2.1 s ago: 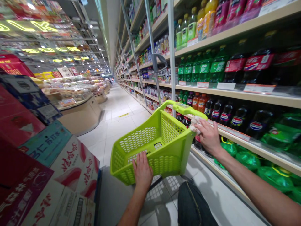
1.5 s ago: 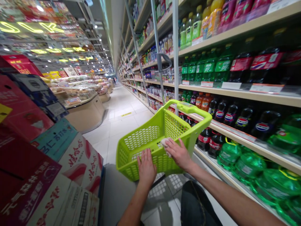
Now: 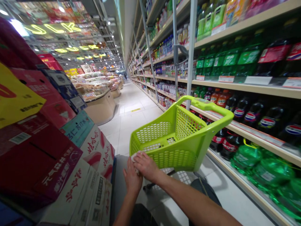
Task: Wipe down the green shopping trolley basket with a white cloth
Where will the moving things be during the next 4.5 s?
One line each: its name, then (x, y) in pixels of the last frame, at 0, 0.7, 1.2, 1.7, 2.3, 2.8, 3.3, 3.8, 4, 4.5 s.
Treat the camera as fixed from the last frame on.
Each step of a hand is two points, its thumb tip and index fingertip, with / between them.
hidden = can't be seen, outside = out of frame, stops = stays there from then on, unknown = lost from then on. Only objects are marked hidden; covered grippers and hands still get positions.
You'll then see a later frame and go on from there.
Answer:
green shopping trolley: (174, 137) (171, 139) (168, 138) (168, 139) (169, 139) (171, 139) (174, 139) stops
white cloth: (136, 156) (213, 122) (222, 121) (208, 145) (206, 130) (175, 147) (151, 168) (144, 159) (155, 157) (170, 158)
left hand: (136, 169)/(132, 157) (154, 164)/(155, 149) (154, 162)/(154, 148) (162, 165)/(163, 151) (161, 169)/(163, 154) (157, 171)/(158, 156) (138, 178)/(136, 162) (135, 178)/(132, 163) (143, 174)/(141, 159) (155, 170)/(155, 155)
right hand: (134, 167)/(133, 165) (214, 130)/(208, 124) (227, 130)/(219, 123) (218, 151)/(208, 143) (212, 145)/(204, 137) (182, 158)/(174, 154) (150, 172)/(148, 172) (147, 170)/(144, 168) (156, 165)/(153, 165) (172, 164)/(167, 162)

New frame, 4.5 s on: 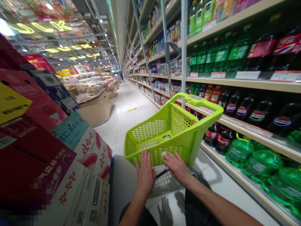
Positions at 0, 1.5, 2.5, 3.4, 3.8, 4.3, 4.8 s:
green shopping trolley: (168, 136) (165, 135) (162, 137) stops
white cloth: (165, 155) (194, 137) (208, 108) (210, 128) (201, 125) (190, 123) (174, 130)
left hand: (150, 167)/(149, 153) (182, 150)/(184, 135) (175, 148)/(177, 133) (173, 150)/(173, 135) (171, 152)/(172, 136) (166, 154)/(167, 139) (163, 156)/(164, 140)
right hand: (166, 161)/(161, 159) (200, 144)/(192, 140) (211, 120)/(204, 116) (218, 134)/(208, 130) (211, 132)/(201, 126) (195, 127)/(187, 124) (182, 133)/(176, 133)

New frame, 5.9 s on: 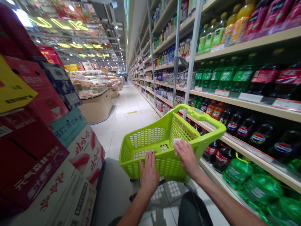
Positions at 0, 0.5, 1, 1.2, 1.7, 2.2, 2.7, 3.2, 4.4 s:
green shopping trolley: (165, 146) (166, 146) (166, 145) (162, 141) (158, 138) (158, 138) (160, 137) (158, 136) (158, 135)
white cloth: (176, 144) (162, 150) (185, 137) (176, 136) (156, 147) (163, 158) (166, 165) (158, 160) (168, 156)
left hand: (154, 172)/(153, 154) (153, 172)/(152, 155) (131, 174)/(132, 159) (138, 173)/(136, 158) (141, 181)/(141, 162) (146, 175)/(148, 157) (145, 172)/(151, 156) (146, 173)/(153, 156) (159, 171)/(159, 157)
right hand: (184, 153)/(175, 147) (167, 160)/(159, 157) (190, 145)/(183, 137) (180, 144)/(172, 137) (162, 157)/(153, 150) (170, 169)/(160, 162) (174, 176)/(164, 168) (164, 174)/(157, 168) (170, 168)/(164, 164)

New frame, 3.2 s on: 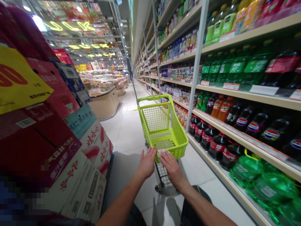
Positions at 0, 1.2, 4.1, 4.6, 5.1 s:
white cloth: (161, 153) (171, 150) (172, 151) (177, 152) (181, 139)
left hand: (149, 164)/(156, 150) (162, 163)/(163, 150) (174, 172)/(174, 166) unknown
right hand: (167, 166)/(160, 160) (173, 161)/(167, 157) (177, 163)/(170, 156) (182, 159)/(175, 154) (179, 146)/(173, 142)

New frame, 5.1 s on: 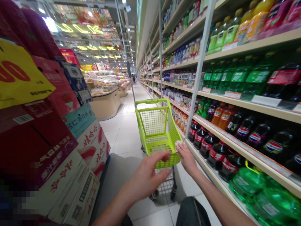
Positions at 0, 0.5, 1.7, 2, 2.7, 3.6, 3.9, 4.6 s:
green shopping trolley: (158, 134) (158, 135) (160, 135) (160, 135) (160, 135) (158, 138) (155, 140) (148, 142)
white cloth: (179, 145) (165, 151) (177, 148) (181, 147) (167, 152) (190, 143) (179, 159) (171, 146)
left hand: (160, 176)/(160, 164) (148, 172)/(152, 155) (150, 172)/(154, 155) (150, 172)/(155, 155) (151, 172)/(156, 156) (166, 166)/(170, 154) (157, 159)/(160, 144) (148, 159)/(151, 144)
right hand: (177, 153)/(171, 148) (171, 161)/(163, 154) (179, 160)/(172, 152) (179, 159)/(173, 150) (173, 164)/(165, 157) (193, 151)/(187, 145) (183, 169)/(176, 156) (175, 156)/(169, 147)

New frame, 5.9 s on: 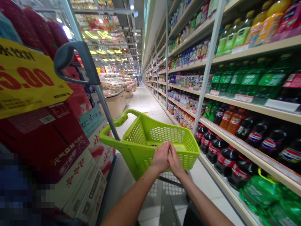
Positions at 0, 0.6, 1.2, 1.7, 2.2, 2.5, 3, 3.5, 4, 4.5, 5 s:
white cloth: hidden hidden (148, 143) (143, 140) (146, 141) (153, 143) (157, 144) (163, 146) (170, 147) (169, 144) (163, 144)
left hand: (170, 159)/(169, 143) (171, 151)/(172, 148) (144, 150)/(149, 144) (138, 147)/(143, 141) (141, 149)/(146, 142) (152, 151)/(156, 144) (157, 153)/(161, 146) (163, 155)/(166, 148) (168, 155)/(171, 149) stops
right hand: (168, 156)/(169, 142) (176, 148)/(177, 139) (176, 157)/(174, 148) (178, 158)/(175, 149) (181, 160)/(178, 149) (184, 161)/(181, 149) (184, 162)/(180, 149) (186, 163)/(180, 149) (187, 164)/(181, 149) (188, 164)/(181, 150) (192, 164)/(185, 150)

